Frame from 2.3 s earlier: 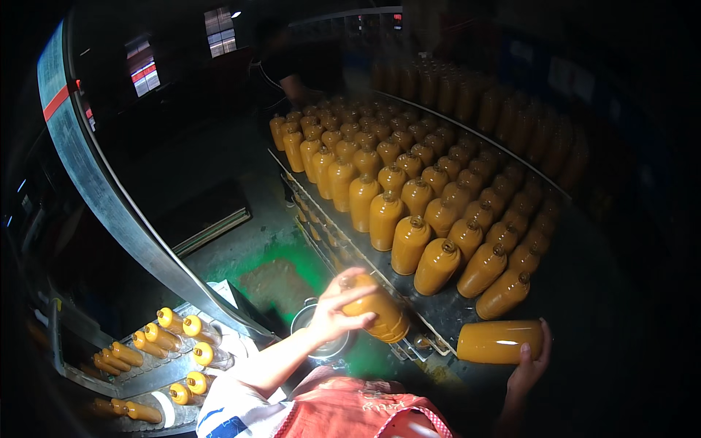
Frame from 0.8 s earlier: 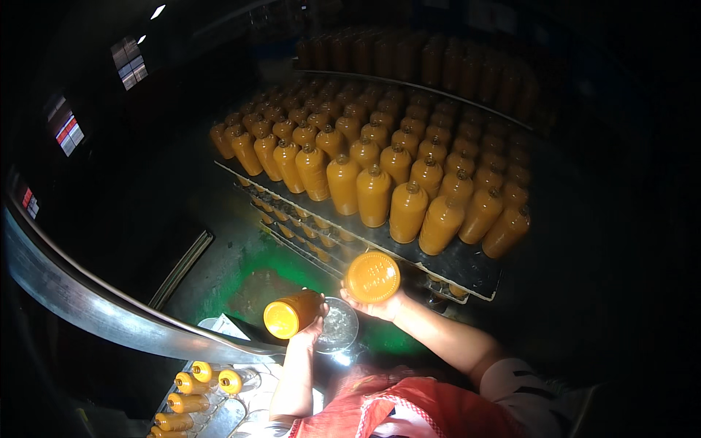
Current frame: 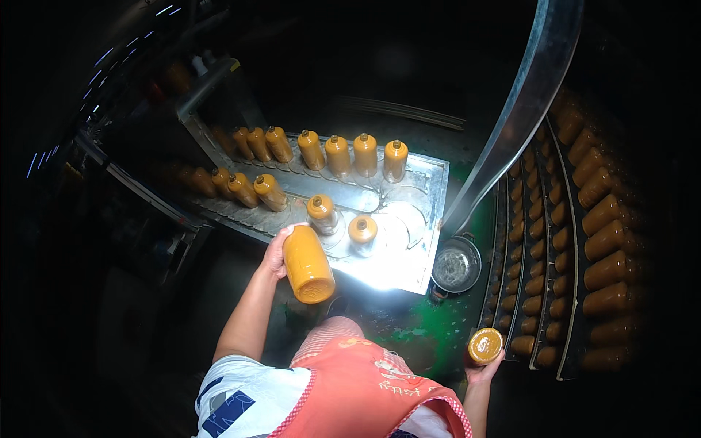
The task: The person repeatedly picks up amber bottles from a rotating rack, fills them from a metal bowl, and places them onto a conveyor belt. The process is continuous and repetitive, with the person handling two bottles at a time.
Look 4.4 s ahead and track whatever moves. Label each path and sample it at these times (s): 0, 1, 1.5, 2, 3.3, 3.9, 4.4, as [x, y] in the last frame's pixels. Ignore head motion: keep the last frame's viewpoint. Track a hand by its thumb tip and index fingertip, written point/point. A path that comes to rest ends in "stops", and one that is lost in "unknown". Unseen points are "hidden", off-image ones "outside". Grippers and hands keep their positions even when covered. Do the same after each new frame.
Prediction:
amber bottle: [308, 264] [290, 194] [290, 194] hidden hidden hidden hidden
amber bottle: [485, 346] [387, 131] hidden hidden hidden hidden hidden
amber bottle: [600, 283] [600, 283] [600, 283] [600, 283] [542, 242] [493, 181] [496, 175]
amber bottle: [602, 340] [602, 340] [602, 340] [602, 340] [576, 333] [549, 221] [545, 211]
left hand: [290, 225]/[306, 225] [290, 185]/[295, 177] [375, 187]/[390, 171] [525, 288]/[537, 284] [561, 217]/[558, 201] [502, 183]/[514, 194] [504, 174]/[518, 185]
right hand: [501, 344]/[487, 336] [376, 137]/[381, 124] [446, 186]/[446, 165] [527, 386]/[536, 379] [601, 349]/[600, 338] [559, 225]/[543, 209] [553, 215]/[536, 196]

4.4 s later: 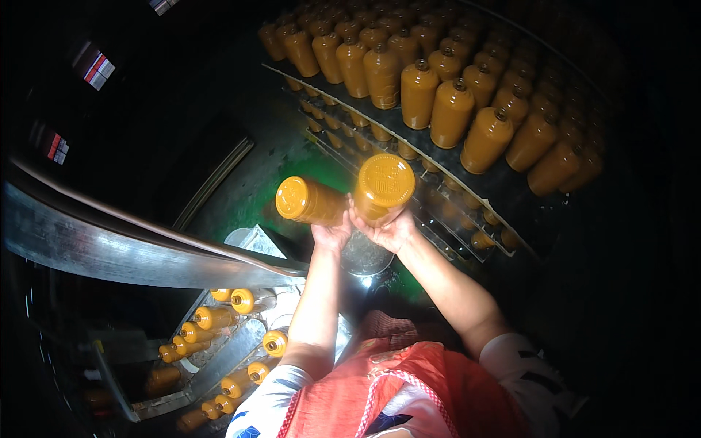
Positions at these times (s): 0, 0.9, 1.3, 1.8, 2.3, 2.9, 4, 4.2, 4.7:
amber bottle: [309, 201] [337, 407] [260, 430] [242, 404] hidden hidden hidden hidden hidden
amber bottle: [383, 189] [464, 311] [382, 358] [246, 412] [216, 423] [227, 432] hidden hidden hidden
amber bottle: [486, 140] hidden hidden hidden hidden hidden [487, 141] [467, 168] [341, 216]
amber bottle: [554, 168] hidden hidden hidden hidden hidden [551, 172] [555, 188] [434, 199]
left hand: [312, 202]/[334, 191] [306, 399]/[319, 391] [248, 427]/[238, 425] [255, 413]/[247, 410] outside [287, 411]/[286, 406] [504, 155]/[513, 134] [476, 168]/[476, 146] [333, 220]/[349, 214]
right hand: [395, 185]/[358, 193] [462, 309]/[439, 322] [365, 348]/[355, 352] [222, 396]/[221, 383] [226, 427]/[215, 426] [320, 400]/[311, 398] [554, 170]/[563, 150] [572, 185]/[581, 169] [469, 184]/[444, 185]

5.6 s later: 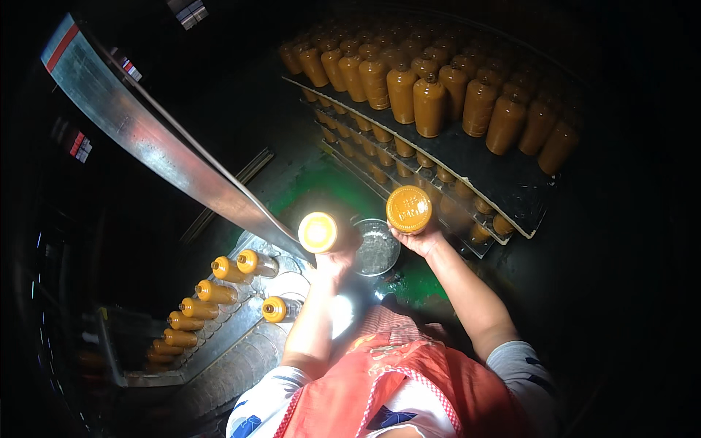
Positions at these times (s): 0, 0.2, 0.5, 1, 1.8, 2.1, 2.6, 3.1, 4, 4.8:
amber bottle: [324, 233] [332, 329] [264, 366] [236, 343] hidden hidden hidden hidden hidden hidden
amber bottle: [410, 210] [456, 262] [420, 297] [245, 325] hidden hidden hidden hidden hidden hidden
amber bottle: [505, 124] [505, 124] [505, 124] [505, 124] [505, 124] [510, 115] [455, 182] [348, 204] [366, 308] [258, 337]
amber bottle: [559, 147] [559, 147] [559, 147] [559, 147] [559, 147] [561, 144] [559, 191] [403, 176] [433, 216] [277, 317]
left hand: [320, 228]/[339, 222] [301, 311]/[315, 306] [240, 363]/[233, 358] [247, 343]/[238, 336] [478, 158]/[480, 127] [527, 123]/[534, 101] [448, 160]/[437, 141] [336, 193]/[352, 189] [328, 296]/[339, 290] [259, 346]/[249, 340]
right hand: [424, 195]/[398, 202] [465, 254]/[443, 261] [441, 281]/[426, 281] [248, 339]/[238, 332] [563, 129]/[566, 113] [561, 138]/[565, 120] [587, 172]/[585, 161] [405, 168]/[384, 178] [428, 209]/[409, 226] [277, 337]/[264, 331]

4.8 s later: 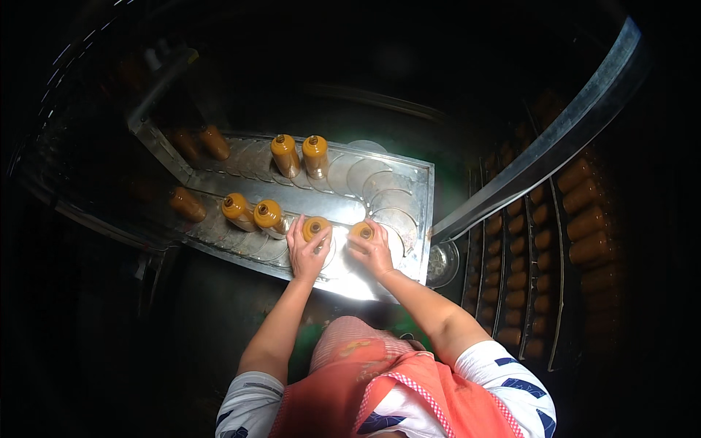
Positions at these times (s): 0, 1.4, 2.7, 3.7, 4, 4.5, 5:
amber bottle: hidden [602, 263] [481, 230] [294, 230] [326, 232] hidden hidden
amber bottle: hidden [605, 311] [532, 243] [338, 238] [366, 243] hidden hidden
left hand: [326, 242]/[328, 230] [598, 275]/[608, 268] [475, 224]/[485, 227] [304, 234]/[304, 222] [345, 262]/[350, 252] [575, 245]/[586, 230] [590, 246]/[602, 236]
right hand: [351, 252]/[349, 236] [603, 314]/[613, 309] [533, 241]/[521, 236] [330, 253]/[325, 238] [388, 263]/[386, 250] [606, 278]/[616, 270] [604, 286]/[614, 280]

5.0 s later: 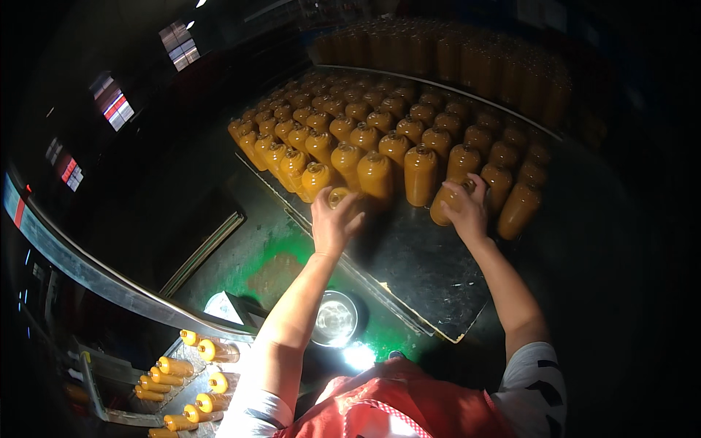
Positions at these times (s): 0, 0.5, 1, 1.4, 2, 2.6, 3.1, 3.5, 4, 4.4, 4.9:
amber bottle: [343, 205] [274, 290] [254, 305] [276, 368] [196, 415] [188, 411] hidden hidden hidden hidden hidden
amber bottle: [451, 201] [353, 265] [306, 277] [339, 303] [217, 392] [207, 405] hidden hidden hidden hidden hidden
amber bottle: [375, 180] [375, 180] [375, 180] [375, 180] [375, 180] [375, 180] [375, 180] [382, 180] [297, 272] [271, 284] [265, 305]
amber bottle: [518, 210] [518, 210] [518, 210] [518, 210] [518, 210] [518, 210] [518, 210] [520, 210] [386, 271] [307, 258] [307, 271]
left hand: [357, 217]/[351, 194] [255, 295]/[272, 288] [253, 308]/[267, 299] [263, 359]/[269, 349] [208, 412]/[199, 407] [223, 421]/[219, 416] [339, 248]/[335, 223] [392, 181]/[390, 158] [269, 262]/[283, 255] [265, 285]/[278, 279] [258, 305]/[270, 298]
right hand: [445, 205]/[448, 183] [359, 253]/[338, 258] [308, 276]/[289, 291] [336, 298]/[318, 314] [232, 380]/[223, 367] [230, 358]/[225, 353] [512, 200]/[516, 182] [515, 206]/[522, 185] [415, 238]/[398, 235] [310, 256]/[292, 265] [309, 268]/[289, 281]

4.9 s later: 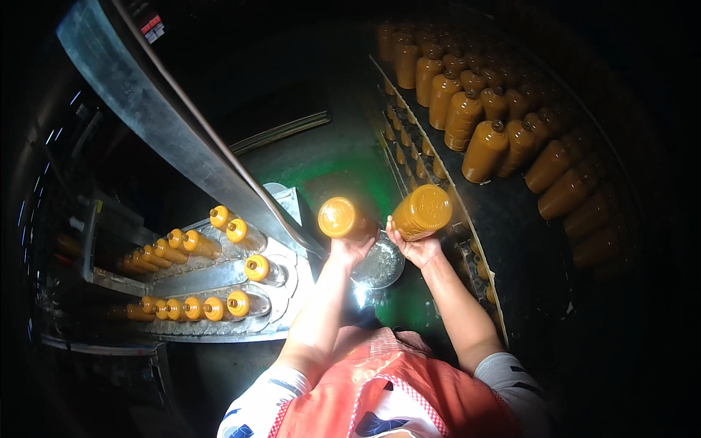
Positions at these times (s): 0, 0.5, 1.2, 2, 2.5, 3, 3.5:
amber bottle: [345, 220] [303, 334] [178, 297] [202, 304] [157, 304] stops
amber bottle: [422, 212] [416, 285] [211, 318] [219, 323] [196, 316] [177, 314] [192, 297]
amber bottle: hidden hidden [91, 326] [91, 326] [91, 326] [138, 306] [161, 306]
left hand: [342, 218]/[360, 217] [272, 329]/[282, 323] [175, 300]/[167, 293] [188, 300]/[183, 294] [166, 304]/[156, 298] [169, 298]/[164, 293] [184, 312]/[171, 292]
right hand: [425, 211]/[397, 213] [413, 276]/[387, 285] [199, 287]/[201, 288] [207, 290]/[211, 292] [183, 290]/[193, 281] [174, 314]/[168, 300] [188, 311]/[179, 297]

